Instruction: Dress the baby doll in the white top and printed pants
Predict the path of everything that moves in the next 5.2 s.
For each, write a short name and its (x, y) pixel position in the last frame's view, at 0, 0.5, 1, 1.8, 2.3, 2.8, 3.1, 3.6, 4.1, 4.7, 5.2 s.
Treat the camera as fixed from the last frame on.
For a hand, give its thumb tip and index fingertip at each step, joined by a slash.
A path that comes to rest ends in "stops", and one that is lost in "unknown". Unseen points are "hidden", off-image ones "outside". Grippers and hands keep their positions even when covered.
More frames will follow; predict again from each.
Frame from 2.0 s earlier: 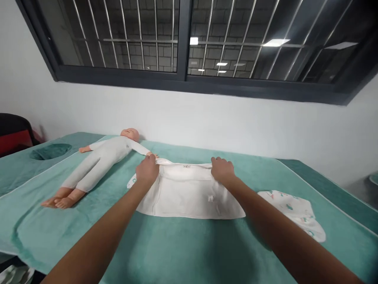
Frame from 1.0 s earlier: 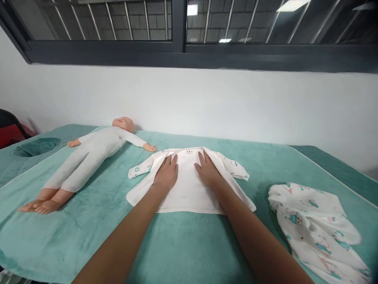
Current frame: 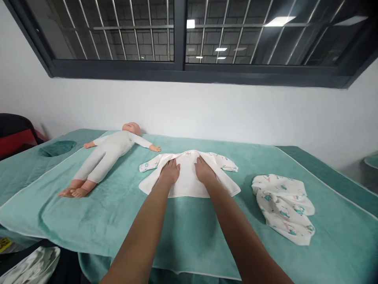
white baby top: (187, 174) (187, 174) (187, 174) (180, 174) (182, 181) (190, 175) stops
left hand: (179, 164)/(175, 159) (179, 170)/(174, 163) (178, 176)/(175, 167) (144, 170)/(146, 161) (134, 160)/(140, 150) (154, 177)/(152, 171) (150, 179)/(150, 176) (165, 187)/(172, 181) (180, 190)/(184, 183) (180, 187)/(183, 179) (176, 189)/(182, 182)
right hand: (196, 163)/(197, 158) (193, 172)/(196, 163) (194, 177)/(198, 167) (185, 174)/(190, 164) (169, 165)/(171, 163) (162, 193)/(162, 178) (161, 216)/(155, 198) (228, 167)/(227, 159) (243, 161)/(238, 150) (224, 161)/(223, 156) (193, 167)/(194, 160)

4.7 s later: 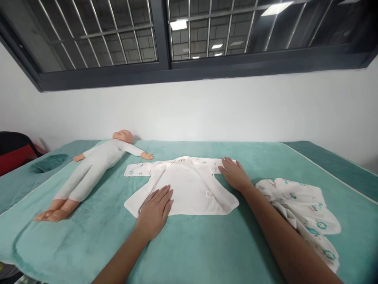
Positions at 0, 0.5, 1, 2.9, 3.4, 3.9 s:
right hand: (221, 167)/(221, 161) (186, 176)/(188, 167) (164, 173)/(173, 163) (183, 188)/(185, 176) (184, 187)/(185, 176) (175, 183)/(173, 181)

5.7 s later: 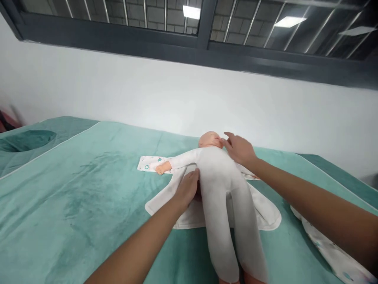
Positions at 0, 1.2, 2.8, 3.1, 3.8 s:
white baby top: (197, 211) (186, 190) (234, 191) (220, 186) (245, 204)
baby doll: (220, 175) (219, 182) (214, 191) (214, 190) (200, 186)
left hand: (200, 168)/(204, 179) (183, 158)/(180, 165) (249, 163)/(241, 160) (216, 156)/(211, 152) (234, 161)/(233, 157)
right hand: (220, 141)/(221, 136) (186, 158)/(191, 158) (226, 167)/(218, 162) (227, 167)/(217, 163) (230, 178)/(218, 168)

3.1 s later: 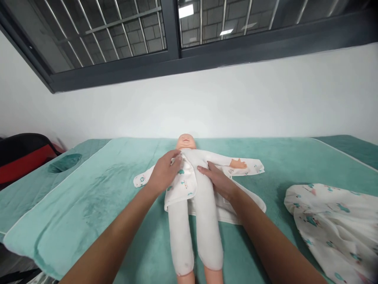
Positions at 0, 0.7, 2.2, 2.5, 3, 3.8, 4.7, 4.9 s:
white baby top: (184, 184) (218, 199) (194, 181) (190, 181) (168, 205) stops
baby doll: (198, 188) (186, 186) (184, 199) stops
printed baby pants: (334, 225) (334, 225) (334, 225) (334, 225) (334, 225) (219, 244) (156, 195) (165, 202)
left hand: (183, 158)/(184, 154) (216, 158)/(217, 154) (189, 146)/(193, 147) (187, 154)/(189, 148) (202, 184)/(205, 178) outside/(185, 249) unknown
right hand: (199, 166)/(197, 162) (202, 176)/(195, 167) (200, 181)/(192, 164) (199, 170)/(193, 171) (286, 237)/(280, 217) unknown

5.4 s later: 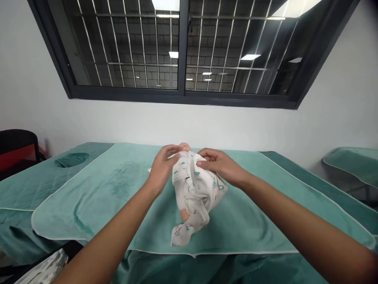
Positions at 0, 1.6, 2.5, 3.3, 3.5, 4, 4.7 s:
printed baby pants: (195, 188) (201, 208) (203, 195) (195, 238) (195, 235) (195, 210) (193, 202)
left hand: (178, 157)/(177, 149) (200, 160)/(204, 157) (202, 170)/(202, 163) (200, 212)/(200, 212) (198, 215)/(198, 216) (201, 185)/(202, 183) (198, 182)/(200, 182)
right hand: (199, 162)/(197, 161) (210, 167)/(202, 163) (213, 155)/(198, 160) (211, 224)/(204, 218) (212, 222)/(206, 213) (211, 193)/(206, 189) (208, 185)/(206, 184)

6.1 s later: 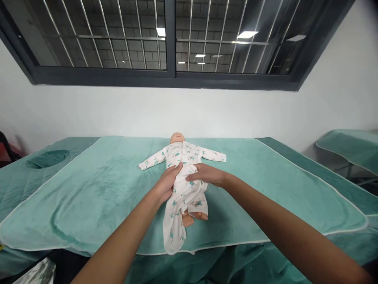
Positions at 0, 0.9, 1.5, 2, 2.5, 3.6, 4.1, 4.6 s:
printed baby pants: (185, 197) (183, 195) (183, 199) (189, 227) (180, 216) (173, 202) (177, 199) (178, 195)
left hand: (185, 162)/(190, 168) (181, 174)/(182, 168) (176, 173)/(176, 173) (169, 223)/(169, 222) (166, 198)/(169, 201) (156, 169)/(158, 179) (158, 164)/(162, 171) (164, 166)/(166, 166)
right hand: (187, 179)/(183, 176) (185, 178)/(178, 178) (183, 192)/(176, 191) (179, 211)/(185, 203) (177, 202)/(177, 201) (179, 190)/(176, 188) (183, 179)/(178, 181) (180, 176)/(180, 172)

